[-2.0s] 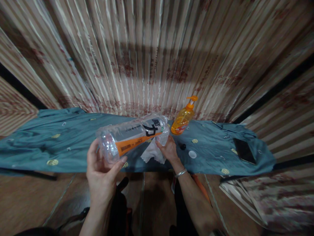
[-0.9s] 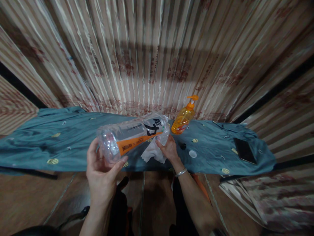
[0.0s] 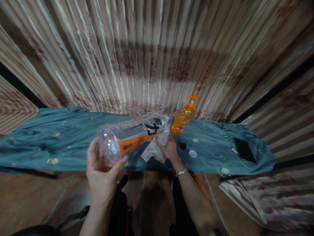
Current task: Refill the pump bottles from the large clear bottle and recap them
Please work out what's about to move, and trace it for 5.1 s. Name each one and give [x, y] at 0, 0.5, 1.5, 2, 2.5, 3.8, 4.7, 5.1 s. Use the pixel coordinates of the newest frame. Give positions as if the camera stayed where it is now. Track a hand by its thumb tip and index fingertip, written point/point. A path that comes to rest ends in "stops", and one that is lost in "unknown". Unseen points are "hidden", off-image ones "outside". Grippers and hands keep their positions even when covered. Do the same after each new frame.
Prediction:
left hand: [130, 154]/[102, 135] [130, 153]/[102, 135] [128, 153]/[102, 134] [124, 151]/[103, 135] [121, 148]/[102, 132] [124, 151]/[102, 134] [127, 149]/[102, 129] [127, 149]/[101, 128]

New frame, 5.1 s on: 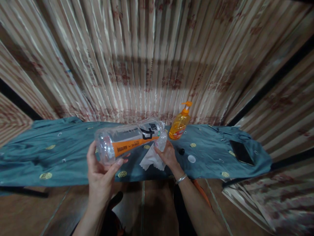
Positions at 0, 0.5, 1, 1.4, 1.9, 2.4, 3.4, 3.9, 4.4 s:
left hand: [125, 157]/[99, 137] [125, 156]/[98, 138] [125, 156]/[98, 138] [125, 155]/[98, 137] [125, 155]/[98, 136] [126, 155]/[99, 137] [126, 155]/[100, 136] [126, 154]/[107, 139] [127, 153]/[109, 141]

